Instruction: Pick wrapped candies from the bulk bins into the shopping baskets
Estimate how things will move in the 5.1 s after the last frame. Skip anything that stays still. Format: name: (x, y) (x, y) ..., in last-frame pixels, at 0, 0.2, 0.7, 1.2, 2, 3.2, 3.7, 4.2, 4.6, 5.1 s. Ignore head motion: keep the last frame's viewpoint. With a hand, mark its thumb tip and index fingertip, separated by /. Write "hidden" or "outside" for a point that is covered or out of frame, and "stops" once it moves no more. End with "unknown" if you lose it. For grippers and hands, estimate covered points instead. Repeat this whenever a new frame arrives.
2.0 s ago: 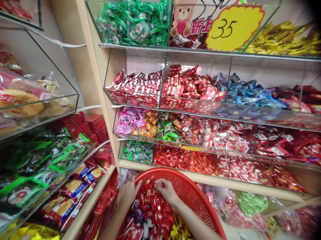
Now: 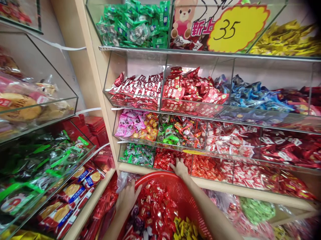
handful of red wrapped candies: hidden hidden (175, 162) (179, 161) (176, 162) (155, 188) (152, 192) (159, 191) (160, 193) (161, 198)
right hand: (171, 162)/(175, 160) (171, 163)/(173, 160) (173, 162)/(174, 159) (181, 153)/(178, 154) (176, 158)/(174, 158) (151, 187)/(152, 185) (148, 193)/(147, 191) (158, 179)/(155, 183) (160, 182)/(155, 186) (157, 188)/(156, 189)

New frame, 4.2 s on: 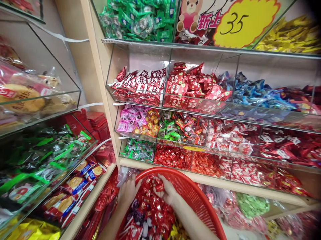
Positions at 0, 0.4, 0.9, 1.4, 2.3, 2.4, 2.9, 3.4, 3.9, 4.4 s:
handful of red wrapped candies: (159, 185) (160, 187) (161, 192) (160, 193) hidden hidden hidden hidden hidden hidden
few red foil candies: hidden hidden hidden hidden (152, 182) (152, 182) (162, 186) (162, 190) hidden hidden
right hand: (158, 174)/(155, 178) (160, 176)/(155, 180) (157, 182)/(156, 183) (156, 187)/(157, 187) (149, 187)/(151, 183) (149, 186)/(152, 182) (162, 172)/(159, 178) (167, 186)/(166, 180) (151, 183)/(154, 183) (143, 181)/(145, 177)

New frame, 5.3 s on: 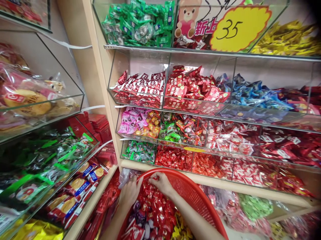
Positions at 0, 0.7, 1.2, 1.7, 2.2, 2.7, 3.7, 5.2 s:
red plastic basket of candies: (169, 213) (168, 211) (168, 210) (167, 207) (166, 206) (166, 206) (167, 209) (169, 212)
handful of red wrapped candies: hidden hidden hidden hidden hidden (169, 153) (170, 158) (167, 181)
right hand: (149, 179)/(151, 181) (147, 178)/(146, 177) (162, 160)/(161, 159) (168, 166)/(161, 154) (165, 165)/(161, 155) (163, 164)/(161, 156) (170, 157)/(169, 157) (164, 180)/(162, 181)

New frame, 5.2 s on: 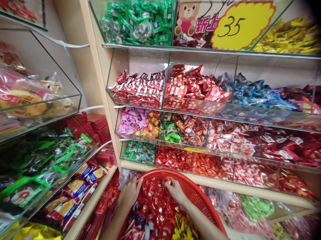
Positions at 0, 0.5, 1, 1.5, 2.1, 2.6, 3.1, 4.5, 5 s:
handful of red wrapped candies: (168, 182) (163, 194) (160, 198) hidden hidden hidden hidden hidden hidden
left hand: (141, 180)/(136, 178) (141, 180)/(136, 178) (141, 180)/(136, 180) (141, 180)/(137, 179) (141, 180)/(136, 180) (141, 180)/(136, 179) (141, 180)/(136, 179) (129, 193)/(127, 194) (117, 226)/(114, 223)
right hand: (164, 181)/(162, 182) (160, 195)/(158, 193) (160, 202)/(159, 187) (159, 203)/(157, 190) (162, 189)/(163, 188) (160, 184)/(159, 191) (157, 186)/(157, 190) (211, 213)/(208, 200) (193, 187)/(189, 177)

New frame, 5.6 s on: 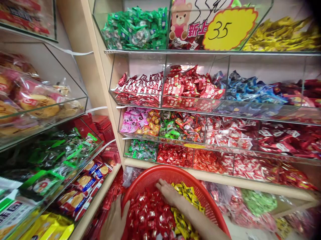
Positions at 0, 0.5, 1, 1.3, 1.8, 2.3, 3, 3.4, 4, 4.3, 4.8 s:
red plastic basket of candies: (171, 212) (173, 211) (172, 212) (173, 213) (174, 214) (174, 214) (172, 206) (170, 201) (169, 198) stops
left hand: (127, 209)/(121, 198) (131, 199)/(126, 189) (132, 199)/(127, 190) (132, 200)/(127, 190) (125, 197)/(124, 190) (125, 196)/(124, 190) (132, 189)/(129, 186) (148, 170)/(146, 173) (146, 172)/(144, 173) stops
right hand: (164, 194)/(155, 188) (160, 194)/(154, 192) (159, 195)/(155, 192) (163, 193)/(157, 187) (141, 215)/(138, 206) (145, 204)/(143, 192) (160, 198)/(156, 191) (166, 191)/(162, 185) (187, 133)/(185, 120) (183, 131)/(180, 120) (185, 130)/(182, 120)

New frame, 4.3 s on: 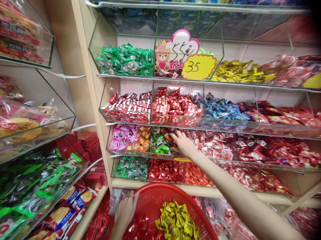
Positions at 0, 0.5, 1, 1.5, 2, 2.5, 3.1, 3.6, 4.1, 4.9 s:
red plastic basket of candies: (162, 222) (162, 222) (162, 222) (162, 223) (163, 232) (164, 235) (164, 236) (163, 231) (163, 229) (163, 227)
small orange-red wrapped candy: hidden hidden (171, 136) (173, 135) (171, 160) hidden hidden hidden hidden hidden
right hand: (172, 146)/(170, 135) (174, 145)/(171, 135) (171, 139)/(171, 134) (173, 137)/(172, 133) (178, 169)/(173, 160) (157, 208)/(155, 210) (157, 204)/(155, 200) (151, 207)/(151, 198) (179, 157)/(176, 147) (184, 152)/(179, 151)

